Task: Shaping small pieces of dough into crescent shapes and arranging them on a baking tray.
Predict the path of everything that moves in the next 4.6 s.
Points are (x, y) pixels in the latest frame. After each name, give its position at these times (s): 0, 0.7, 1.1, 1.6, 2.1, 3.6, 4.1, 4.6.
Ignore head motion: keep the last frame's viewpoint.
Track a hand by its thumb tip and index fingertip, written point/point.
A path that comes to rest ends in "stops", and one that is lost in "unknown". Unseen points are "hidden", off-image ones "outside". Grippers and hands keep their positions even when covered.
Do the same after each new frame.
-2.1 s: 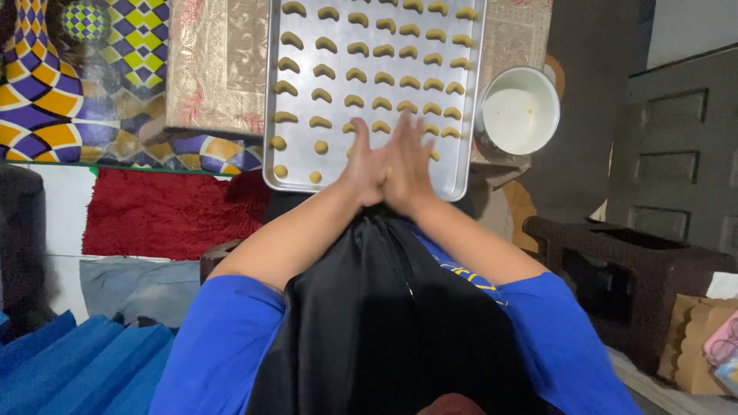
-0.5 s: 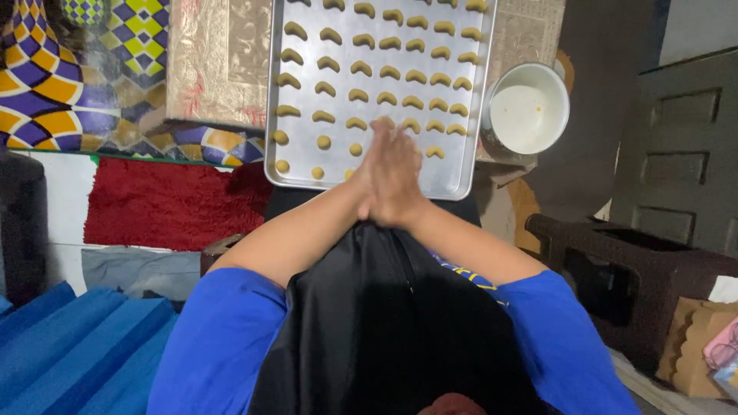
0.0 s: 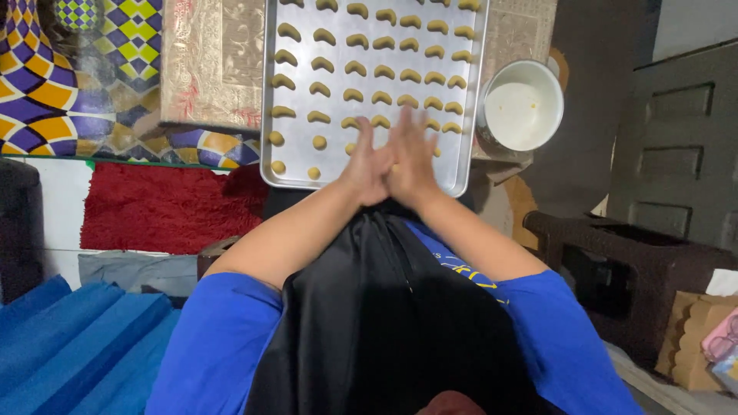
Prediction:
small yellow dough piece: (394, 168) hidden hidden hidden hidden (421, 168) (455, 155) (452, 148)
left hand: (357, 110)/(408, 114) (352, 114)/(412, 114) (359, 119)/(414, 129) (362, 106)/(419, 119) (363, 110)/(410, 102) (398, 119)/(413, 120) (417, 127)/(399, 112) (387, 119)/(380, 119)
right hand: (381, 157)/(401, 108) (387, 159)/(408, 111) (386, 139)/(419, 102) (362, 189)/(397, 116) (380, 151)/(424, 100) (408, 177)/(412, 162) (446, 161)/(447, 153) (447, 154)/(452, 147)

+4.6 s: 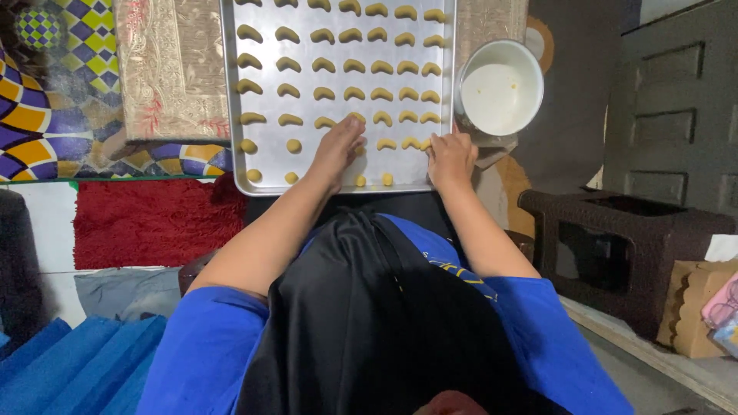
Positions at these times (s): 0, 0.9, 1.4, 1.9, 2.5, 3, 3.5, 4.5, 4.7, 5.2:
left hand: (358, 119)/(355, 117) (384, 139)/(369, 133) (355, 125)/(345, 120) (335, 120)/(335, 122) (312, 102)/(375, 108) (333, 116)/(383, 141) (310, 118)/(361, 119) (304, 120)/(359, 123) (328, 125)/(394, 139) (312, 119)/(371, 124)
right hand: (427, 147)/(432, 139) (436, 144)/(443, 131) (424, 144)/(432, 137) (353, 154)/(352, 143) (334, 198)/(333, 120) (341, 167)/(368, 99) (335, 192)/(344, 127) (338, 197)/(347, 127) (341, 181)/(359, 111) (341, 194)/(347, 133)

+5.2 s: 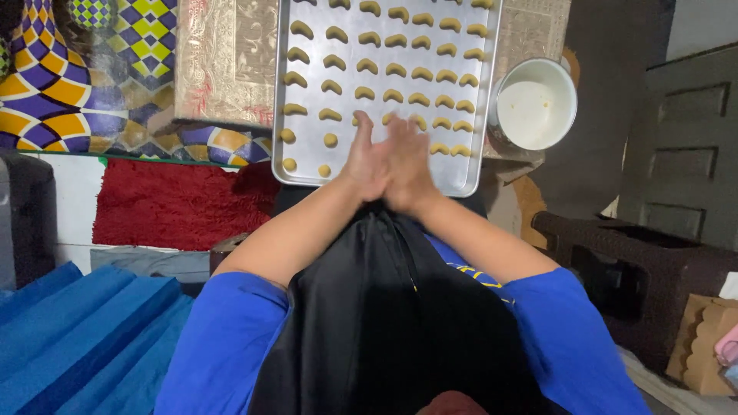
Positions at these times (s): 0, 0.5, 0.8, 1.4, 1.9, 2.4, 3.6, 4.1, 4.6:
left hand: (362, 109)/(412, 122) (373, 117)/(421, 142) (368, 113)/(420, 122) (358, 113)/(422, 128) (358, 108)/(410, 114) (359, 111)/(412, 105) (364, 112)/(386, 111) (363, 106)/(357, 100) (333, 107)/(341, 110)
right hand: (376, 186)/(390, 127) (375, 156)/(408, 105) (392, 143)/(414, 101) (383, 151)/(403, 98) (371, 182)/(395, 111) (375, 148)/(416, 95) (391, 162)/(392, 147) (401, 150)/(402, 140) (386, 152)/(391, 144)

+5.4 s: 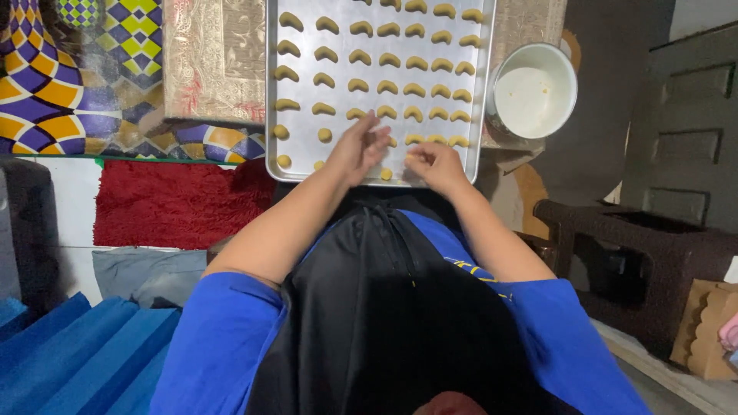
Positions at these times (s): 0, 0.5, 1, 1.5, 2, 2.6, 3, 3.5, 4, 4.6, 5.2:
left hand: (372, 109)/(381, 120) (368, 85)/(424, 107) (383, 104)/(429, 124) (356, 104)/(410, 117) (375, 110)/(427, 126) (365, 101)/(429, 120) (376, 108)/(433, 120) (356, 103)/(409, 113) (373, 109)/(411, 129) (370, 103)/(423, 126) (361, 104)/(419, 116)
right hand: (406, 162)/(407, 154) (378, 185)/(387, 111) (386, 157)/(414, 93) (375, 181)/(397, 118) (379, 157)/(413, 97) (385, 139)/(422, 93) (382, 153)/(413, 99) (375, 181)/(399, 118) (381, 147)/(421, 93) (390, 140)/(419, 94) (369, 190)/(392, 122)

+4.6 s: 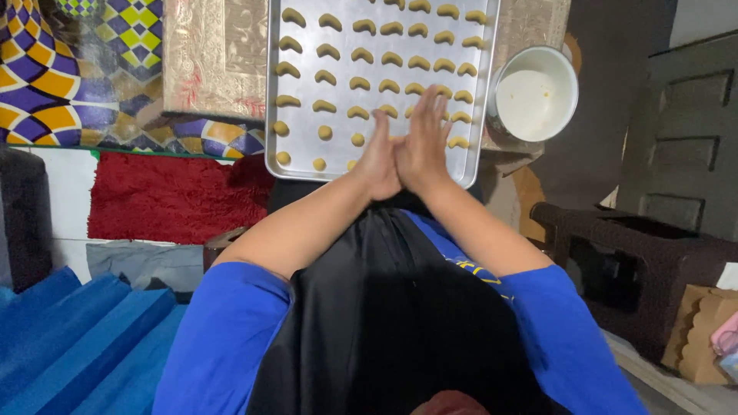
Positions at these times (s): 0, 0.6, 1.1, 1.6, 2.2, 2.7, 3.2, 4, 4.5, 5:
left hand: (373, 101)/(425, 126) (363, 103)/(421, 116) (378, 106)/(419, 128) (372, 103)/(425, 112) (377, 113)/(440, 129) (363, 102)/(415, 112) (373, 112)/(422, 131) (378, 99)/(432, 110) (361, 102)/(423, 110) (376, 111)/(428, 123)
right hand: (392, 140)/(422, 94) (370, 189)/(395, 122) (388, 139)/(421, 95) (363, 191)/(397, 121) (383, 162)/(423, 101) (380, 179)/(404, 115) (386, 152)/(417, 99) (381, 161)/(408, 106) (394, 150)/(412, 107) (398, 140)/(428, 95)

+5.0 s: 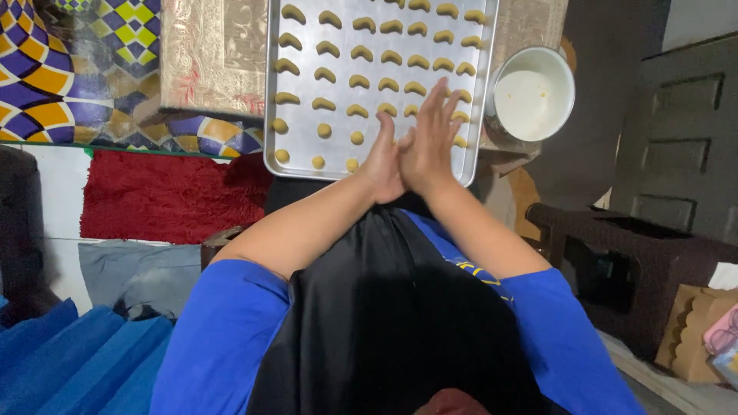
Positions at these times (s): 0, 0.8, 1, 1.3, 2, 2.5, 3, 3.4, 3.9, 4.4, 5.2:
left hand: (377, 105)/(428, 117) (372, 100)/(430, 115) (370, 100)/(430, 113) (362, 101)/(425, 104) (364, 98)/(422, 104) (378, 104)/(431, 115) (371, 99)/(426, 106) (363, 100)/(417, 108) (372, 105)/(422, 102) (372, 104)/(419, 100) (374, 108)/(413, 104)
right hand: (398, 134)/(429, 89) (383, 166)/(412, 101) (407, 127)/(438, 89) (394, 154)/(416, 106) (400, 148)/(415, 108) (399, 140)/(428, 91) (380, 177)/(403, 116) (387, 165)/(413, 111) (408, 147)/(438, 86) (388, 173)/(420, 105) (417, 127)/(451, 86)

